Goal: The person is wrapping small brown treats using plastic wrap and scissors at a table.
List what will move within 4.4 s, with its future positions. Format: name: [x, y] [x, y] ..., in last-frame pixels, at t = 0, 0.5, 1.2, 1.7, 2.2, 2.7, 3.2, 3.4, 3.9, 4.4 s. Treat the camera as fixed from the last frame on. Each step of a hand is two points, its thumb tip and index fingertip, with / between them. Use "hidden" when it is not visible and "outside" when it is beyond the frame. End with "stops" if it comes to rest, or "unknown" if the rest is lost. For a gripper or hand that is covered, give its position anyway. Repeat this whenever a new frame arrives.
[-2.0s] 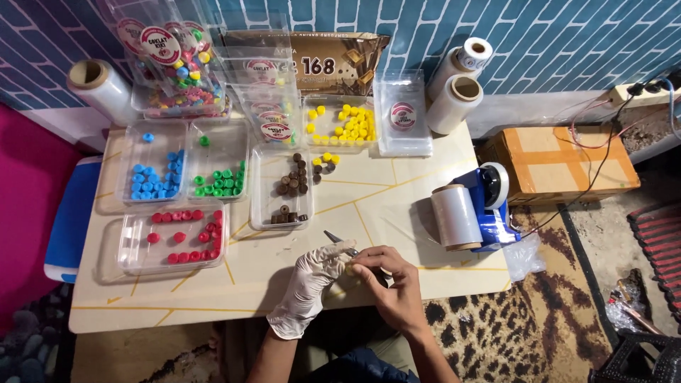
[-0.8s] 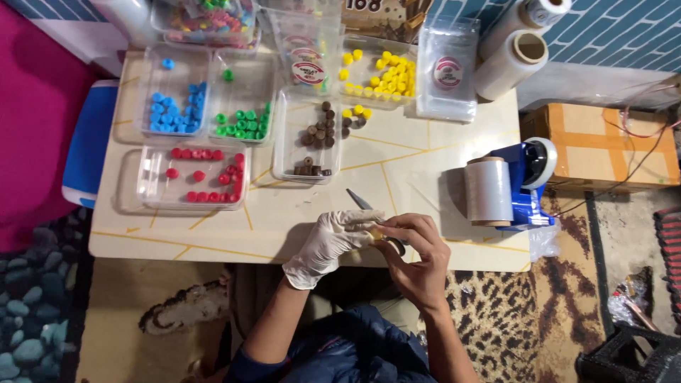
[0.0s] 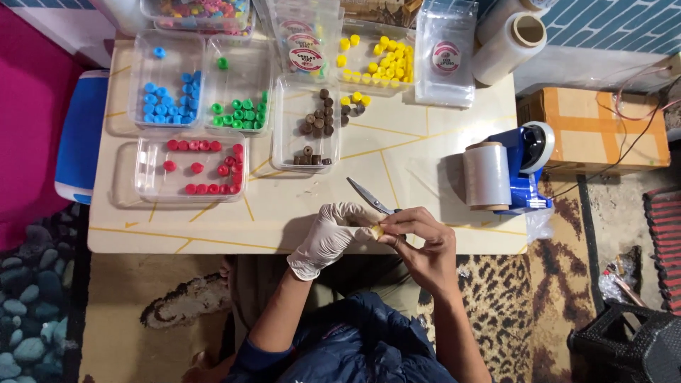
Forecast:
left hand: [372, 221]/[374, 201] [374, 227]/[376, 205] [379, 221]/[381, 204] [380, 218]/[381, 203] [379, 219]/[381, 205] [379, 218]/[380, 206] [381, 214]/[382, 204] [383, 212]/[383, 204] [383, 210]/[383, 203] [379, 222]/[379, 215]

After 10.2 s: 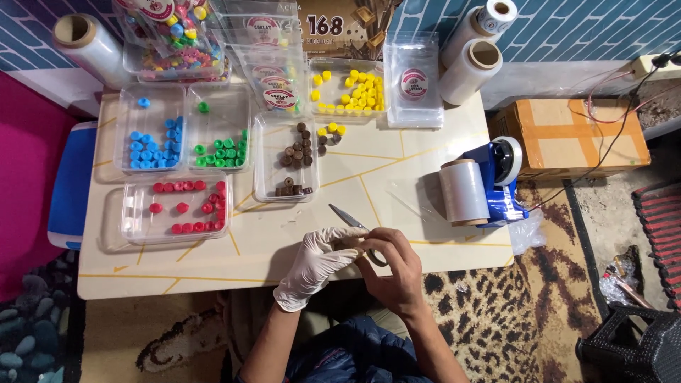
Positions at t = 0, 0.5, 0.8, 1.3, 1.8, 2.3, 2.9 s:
small brown treat with yellow cap: [356, 248] [354, 249] [353, 249] [352, 250] [355, 247] [355, 235] [335, 127]
left hand: [359, 251]/[365, 234] [362, 255]/[369, 236] [362, 256]/[370, 236] [363, 257]/[370, 236] [360, 253]/[369, 235] [353, 234]/[353, 230] [297, 231]/[300, 221]
right hand: [359, 251]/[362, 245] [365, 247]/[360, 246] [363, 249]/[356, 247] [360, 253]/[356, 248] [359, 248]/[354, 245] [354, 235]/[356, 231] [348, 146]/[349, 142]

